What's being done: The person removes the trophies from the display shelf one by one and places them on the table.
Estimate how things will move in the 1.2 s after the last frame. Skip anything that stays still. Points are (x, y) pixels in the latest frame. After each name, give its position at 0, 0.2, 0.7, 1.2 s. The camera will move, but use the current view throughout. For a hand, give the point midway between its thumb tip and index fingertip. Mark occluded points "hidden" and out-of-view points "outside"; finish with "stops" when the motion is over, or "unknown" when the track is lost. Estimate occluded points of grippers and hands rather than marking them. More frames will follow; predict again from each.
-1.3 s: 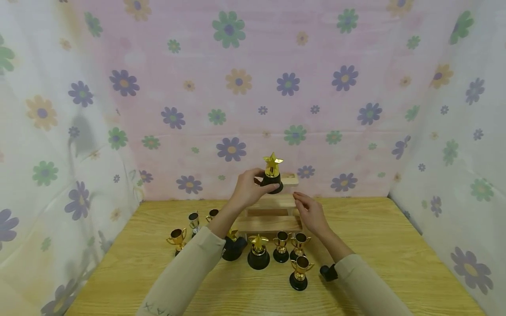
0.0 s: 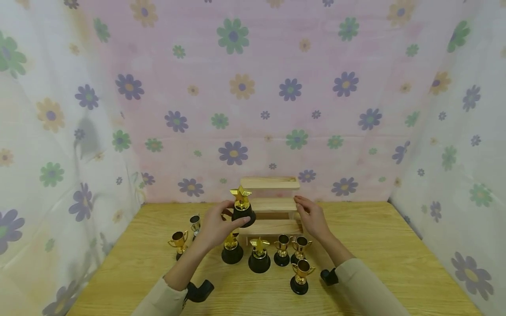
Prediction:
gold star trophy with black base: (243, 208) (240, 211) (236, 232) (231, 251)
left hand: (238, 208) (235, 212) (232, 232) (228, 252)

